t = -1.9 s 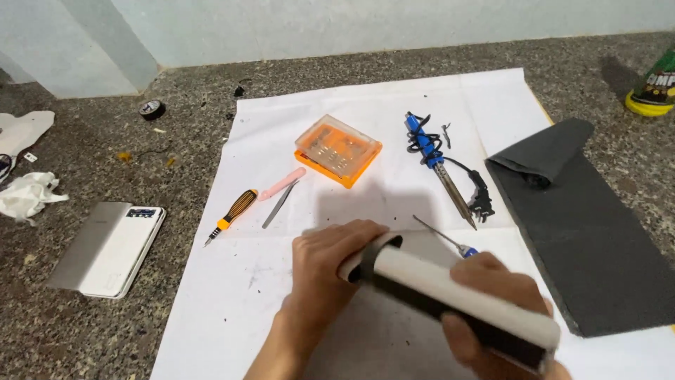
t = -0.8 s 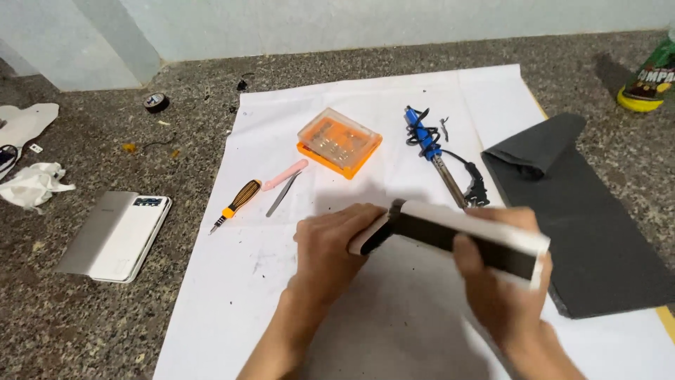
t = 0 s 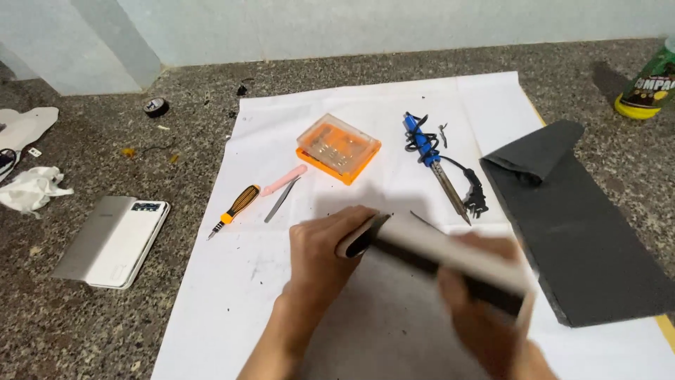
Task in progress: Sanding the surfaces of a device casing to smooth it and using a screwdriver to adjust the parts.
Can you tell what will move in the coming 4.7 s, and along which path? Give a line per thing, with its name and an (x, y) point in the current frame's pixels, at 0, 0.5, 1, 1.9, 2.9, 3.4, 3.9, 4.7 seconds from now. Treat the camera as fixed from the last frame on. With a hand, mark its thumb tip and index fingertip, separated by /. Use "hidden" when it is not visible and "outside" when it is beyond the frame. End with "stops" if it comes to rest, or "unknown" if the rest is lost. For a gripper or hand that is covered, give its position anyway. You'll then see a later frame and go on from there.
pink power bank casing: (355, 239) (355, 237) (358, 240) (364, 247) (371, 246) (382, 244) (378, 230) (320, 223)
white plastic block with sandpaper: (448, 266) (457, 254) (447, 275) (470, 273) (476, 268) (474, 283) (487, 233) (412, 275)
left hand: (362, 225)/(376, 221) (361, 221)/(373, 214) (364, 221)/(374, 217) (378, 224)/(385, 226) (380, 224)/(384, 224) (383, 231)/(390, 224) (368, 226)/(373, 209) (250, 197)/(297, 169)
right hand: (447, 271)/(456, 243) (454, 258)/(460, 230) (441, 286)/(452, 249) (466, 271)/(478, 243) (471, 272)/(480, 248) (471, 294)/(477, 258) (486, 233)/(503, 216) (523, 235)/(507, 224)

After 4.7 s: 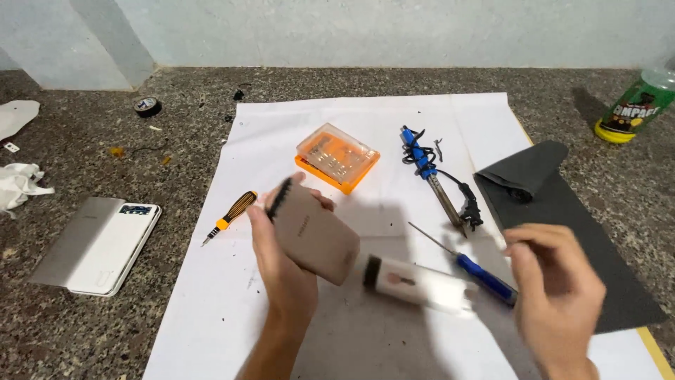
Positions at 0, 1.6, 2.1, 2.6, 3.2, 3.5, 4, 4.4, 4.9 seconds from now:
pink power bank casing: (313, 232) (363, 310) (300, 276) (328, 251) stops
blue-handled screwdriver: (483, 277) (588, 319) (528, 333) (376, 237) (441, 254) (450, 253) (381, 226) (392, 234) (401, 239)
metal screwdriver shaft: (430, 237) (463, 335) (450, 287) (458, 250) (471, 198) (486, 208) (455, 237) (431, 250) (422, 257)
left hand: (258, 205)/(303, 179) (385, 294)/(368, 256) (415, 264)/(371, 212) (372, 223)/(380, 208) (428, 243)/(436, 276) (442, 243)/(444, 277) (377, 241)/(381, 224) (377, 247)/(392, 230) (377, 253)/(399, 235)
right hand: (521, 250)/(504, 239) (659, 257)/(637, 229) (568, 347)/(552, 322) (391, 276)/(389, 248) (464, 211)/(456, 226) (465, 228)/(487, 220) (455, 243)/(433, 246) (432, 251)/(418, 257) (433, 261)/(418, 258)

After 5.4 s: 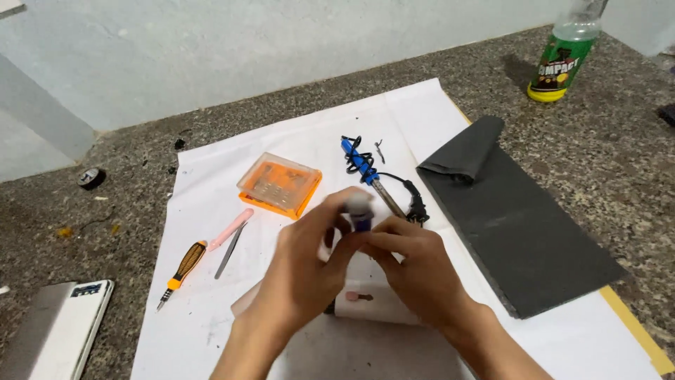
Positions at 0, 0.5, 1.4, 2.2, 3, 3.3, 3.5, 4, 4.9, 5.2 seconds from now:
blue-handled screwdriver: (360, 213) (357, 211) (339, 199) (373, 200) (380, 181) (370, 183) (361, 192) (358, 193) (361, 212) (398, 194)
metal screwdriver shaft: (366, 262) (368, 249) hidden (367, 245) (378, 240) (379, 242) (366, 240) (362, 239) (339, 261) (349, 254)
left hand: (356, 236)/(355, 197) (360, 230)/(367, 220) (372, 252)/(370, 238) (368, 257)/(380, 258) (380, 257)/(377, 254) (379, 256)/(375, 255) (377, 255)/(373, 253) (375, 254)/(372, 253) (356, 262)/(354, 245) (294, 227)/(302, 221)
right hand: (363, 246)/(355, 243) (369, 169)/(342, 162) (318, 172)/(365, 203) (354, 178)/(392, 204) (370, 137)/(398, 169) (358, 133)/(384, 170) (347, 145)/(376, 176) (342, 151)/(369, 182) (355, 172)/(366, 229) (421, 150)/(399, 210)

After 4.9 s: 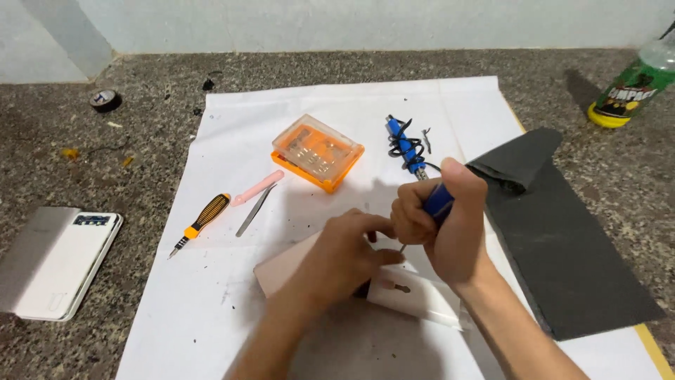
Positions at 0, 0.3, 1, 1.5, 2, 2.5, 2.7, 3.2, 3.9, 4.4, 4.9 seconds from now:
blue-handled screwdriver: (440, 201) (493, 190) (491, 183) (496, 166) (388, 200) (442, 175) (457, 170) (455, 169) (486, 190) (488, 216) (497, 139)
metal screwdriver shaft: (403, 248) (417, 243) (424, 226) (417, 230) (415, 227) (413, 224) (418, 222) (419, 220) (430, 232) (426, 240) (434, 205)
left hand: (397, 251)/(397, 232) (343, 200)/(349, 195) (354, 206)/(355, 204) (357, 209)/(361, 206) (366, 216)/(370, 221) (408, 237)/(415, 228) (411, 238)/(416, 231) (413, 234)/(415, 239) (414, 235)/(423, 231) (419, 236)/(424, 229) (373, 199)/(386, 197)
right hand: (450, 155)/(436, 221) (544, 147)/(486, 208) (541, 141)/(492, 200) (522, 127)/(481, 186) (405, 162)/(414, 212) (433, 157)/(455, 188) (448, 154)/(464, 186) (445, 150)/(463, 181) (498, 153)/(485, 196) (500, 172)/(487, 222) (500, 109)/(503, 150)

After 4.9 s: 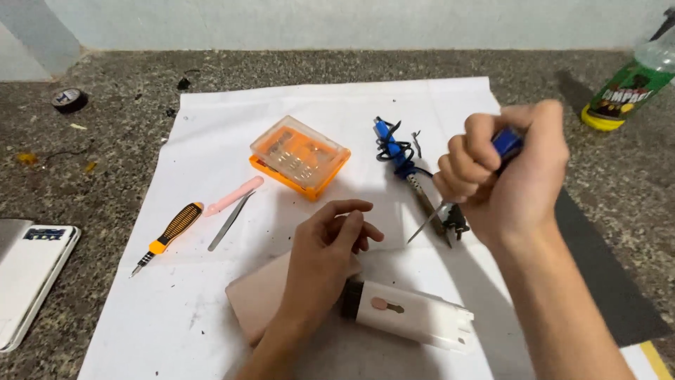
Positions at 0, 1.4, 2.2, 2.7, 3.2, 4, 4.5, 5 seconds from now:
blue-handled screwdriver: (496, 153) (469, 186) (554, 209) (547, 219) (542, 225) (472, 200) (453, 192) (433, 213)
metal screwdriver shaft: (424, 226) (422, 241) (449, 248) (441, 249) (445, 253) (418, 248) (411, 248) (404, 249)
left hand: (359, 214)/(373, 212) (398, 264)/(426, 245) (426, 256)/(438, 250) (411, 265)/(418, 275) (413, 267)/(421, 275) (407, 257)/(420, 256) (394, 259)/(412, 258) (400, 254)/(410, 260)
right hand: (499, 119)/(502, 165) (456, 171)/(476, 197) (568, 167)/(556, 221) (598, 183)/(593, 220) (591, 184)/(584, 226) (464, 177)/(472, 215) (451, 166)/(455, 212) (438, 161)/(420, 194)

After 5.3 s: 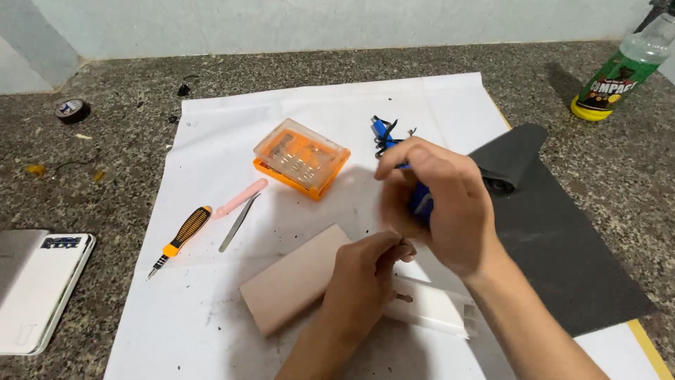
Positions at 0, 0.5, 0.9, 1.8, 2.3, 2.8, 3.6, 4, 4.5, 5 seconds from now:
blue-handled screwdriver: (422, 201) (424, 188) (442, 195) (421, 199) (430, 207) (429, 221) (408, 189) (403, 200) (394, 198) (394, 202)
left hand: (399, 252)/(409, 258) (386, 253)/(405, 259) (391, 249)/(412, 247) (386, 256)/(405, 255) (386, 257)/(408, 254) (380, 267)/(404, 267) (395, 258)/(407, 251) (391, 239)/(395, 217) (436, 183)/(448, 164) (448, 195)/(465, 182)
right hand: (413, 156)/(388, 186) (411, 181)/(435, 198) (450, 156)/(436, 189) (409, 194)/(411, 178) (415, 207)/(425, 211) (419, 240)/(459, 225) (398, 119)/(402, 179) (391, 164)/(407, 206) (385, 184)/(398, 223) (410, 173)/(416, 193)

